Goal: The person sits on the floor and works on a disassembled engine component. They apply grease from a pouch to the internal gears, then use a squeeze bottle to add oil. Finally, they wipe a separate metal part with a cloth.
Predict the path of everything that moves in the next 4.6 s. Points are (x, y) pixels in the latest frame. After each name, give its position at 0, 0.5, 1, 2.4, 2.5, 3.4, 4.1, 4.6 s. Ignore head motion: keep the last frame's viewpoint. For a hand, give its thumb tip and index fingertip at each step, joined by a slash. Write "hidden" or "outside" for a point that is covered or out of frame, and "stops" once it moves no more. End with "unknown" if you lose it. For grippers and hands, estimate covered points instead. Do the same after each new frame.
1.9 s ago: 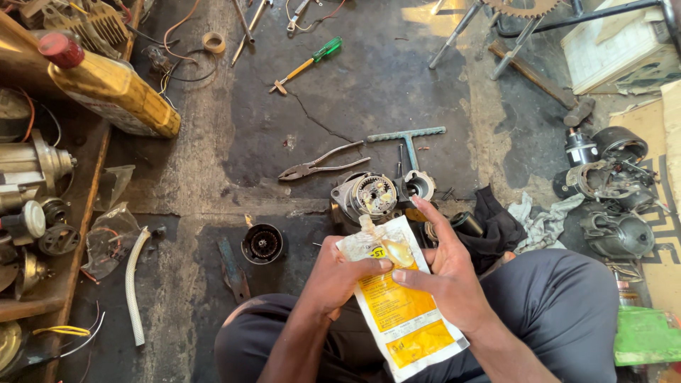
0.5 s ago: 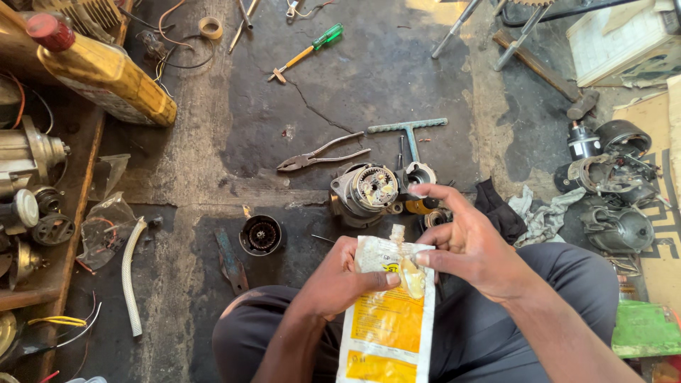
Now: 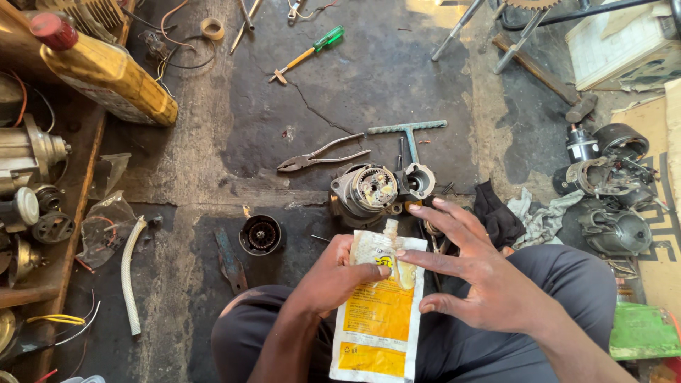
yellow and white grease pouch: (379, 306) (373, 295) (315, 265) (314, 254) (314, 244) (319, 237) (329, 260) (291, 224)
metal starter motor gear housing: (371, 193) (371, 193) (371, 193) (372, 191) (371, 191) (372, 189) (366, 176) (365, 179)
left hand: (387, 272)/(395, 261) (380, 266)/(389, 253) (309, 232)/(311, 215) (303, 223)/(305, 209) (303, 216)/(302, 198) (310, 209)/(311, 191) (328, 227)/(336, 205) (267, 204)/(271, 170)
right hand: (421, 309)/(401, 259) (442, 326)/(427, 284) (449, 284)/(422, 221) (410, 193)/(458, 134) (410, 195)/(452, 134) (404, 186)/(401, 109) (332, 158)/(286, 112) (410, 172)/(377, 130)

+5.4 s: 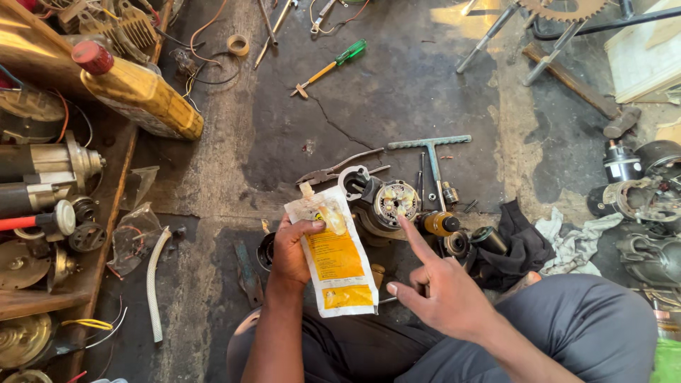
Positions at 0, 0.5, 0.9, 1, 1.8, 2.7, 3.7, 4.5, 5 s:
yellow and white grease pouch: (333, 253) (334, 256) (335, 258) (338, 265) (362, 298) (343, 284) (338, 283) (339, 286) (329, 289)
left hand: (317, 225)/(317, 204) (318, 227)/(318, 205) (324, 228)/(325, 213) (327, 233)/(326, 220) (361, 260)/(368, 254) (341, 248)/(350, 243) (337, 248)/(347, 241) (337, 248)/(346, 245) (325, 250)/(332, 244)
right hand: (395, 291)/(404, 208) (394, 286)/(398, 211) (394, 270)/(397, 212) (400, 279)/(402, 217) (392, 316)/(379, 257) (396, 276)/(400, 204) (423, 250)/(405, 217) (400, 270)/(408, 215) (556, 275)/(527, 251)

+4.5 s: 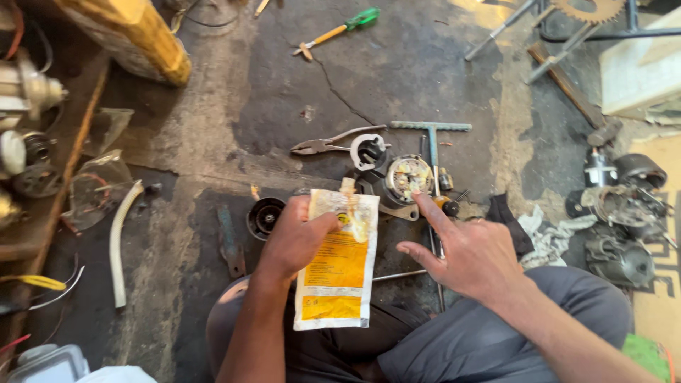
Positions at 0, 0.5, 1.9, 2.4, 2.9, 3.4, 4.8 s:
yellow and white grease pouch: (337, 260) (323, 262) (415, 246) stops
black cloth: (509, 224) (509, 224) (530, 246) (454, 296) (511, 332) (563, 243) (521, 239)
pale grey rag: (551, 236) (551, 236) (577, 268) (482, 326) (476, 305) (484, 319) (484, 319)
left hand: (336, 220)/(346, 217) (323, 220)/(330, 215) (522, 323)/(506, 251) (454, 282)/(449, 306) (496, 310)/(498, 319) (448, 278)/(431, 263) (432, 273)/(417, 262)
right hand: (404, 247)/(417, 190) (535, 262)/(510, 237) (563, 271)/(583, 268) (467, 348)/(465, 332) (528, 342)/(537, 341) (580, 231)/(583, 215) (452, 224)/(434, 189)

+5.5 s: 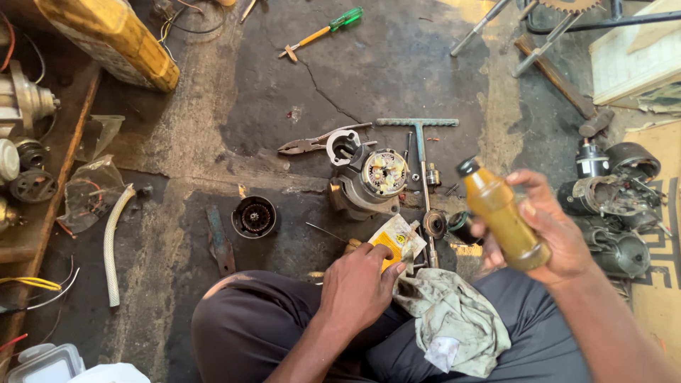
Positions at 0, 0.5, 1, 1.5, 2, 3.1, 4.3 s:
small amber oil squeeze bottle: (504, 216) (476, 187) (444, 146) (422, 145) (414, 145) (410, 145) (400, 127)
right hand: (529, 203)/(512, 173) (508, 209)/(479, 169) (474, 143)/(451, 141) (468, 131)/(446, 135) (462, 129)/(443, 133) (457, 131)/(441, 132) (444, 110)/(431, 114)

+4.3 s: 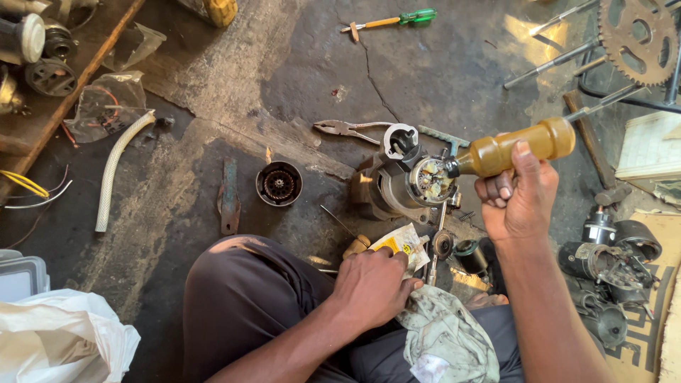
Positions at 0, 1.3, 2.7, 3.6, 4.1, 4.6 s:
right hand: (526, 145)/(503, 144) (522, 154)/(496, 149) (543, 153)/(509, 150) (533, 144)/(506, 146) (537, 150)/(510, 151) (540, 154)/(510, 153)

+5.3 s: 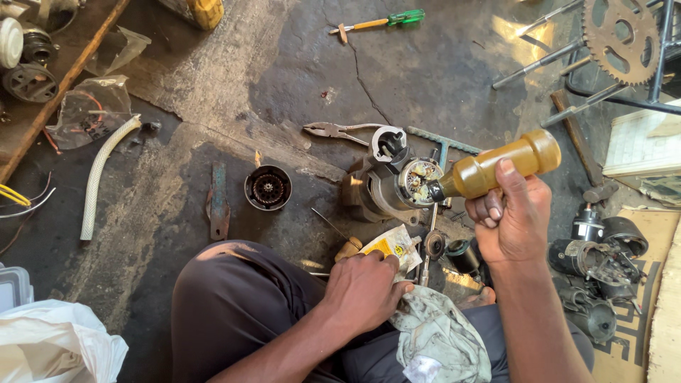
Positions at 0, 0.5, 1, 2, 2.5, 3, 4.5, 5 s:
yellow and white grease pouch: (389, 249) (389, 249) (389, 249) (389, 249) (389, 249) (379, 265) (435, 348) (425, 373)
pale grey rag: (441, 337) (441, 337) (441, 337) (441, 337) (435, 353) (424, 313) (539, 312) (539, 312)
small amber oil squeeze bottle: (498, 167) (500, 166) (493, 173) (494, 205) (507, 219) stops
left hand: (410, 289)/(387, 277) (409, 289)/(387, 276) (407, 291)/(389, 280) (369, 253)/(364, 251) (369, 264)/(365, 258) (389, 253)/(393, 228) (405, 297)/(402, 289) (410, 308)/(405, 298)
right hand: (508, 163)/(488, 163) (513, 162)/(488, 164) (519, 154)/(491, 176) (492, 214)/(494, 211) (399, 314)/(390, 281) (449, 289)/(447, 289) (439, 291)/(428, 280) (432, 302)/(421, 302)

